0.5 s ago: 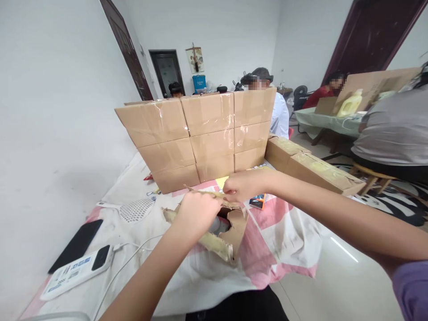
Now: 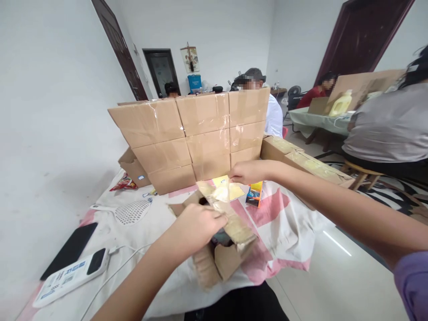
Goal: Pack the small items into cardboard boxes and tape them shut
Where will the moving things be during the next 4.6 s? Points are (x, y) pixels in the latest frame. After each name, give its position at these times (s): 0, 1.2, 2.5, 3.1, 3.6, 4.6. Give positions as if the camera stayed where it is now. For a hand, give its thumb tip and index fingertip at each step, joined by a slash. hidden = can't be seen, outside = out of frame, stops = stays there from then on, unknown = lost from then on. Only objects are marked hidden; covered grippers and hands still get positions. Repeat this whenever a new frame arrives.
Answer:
small open cardboard box: (217, 234) (232, 225) (236, 223) (236, 224) (254, 261) (254, 261)
strip of used packing tape: (229, 215) (239, 207) (241, 192) (242, 129) (205, 213) (182, 320)
left hand: (215, 225)/(219, 228) (249, 251)/(256, 224) (250, 258)/(255, 225) (253, 258)/(253, 226) (214, 255)/(205, 239) (167, 320)/(160, 299)
right hand: (234, 183)/(241, 188) (242, 193)/(242, 198) (245, 146)/(244, 149) (248, 119)/(251, 123) (235, 211)/(232, 216) outside

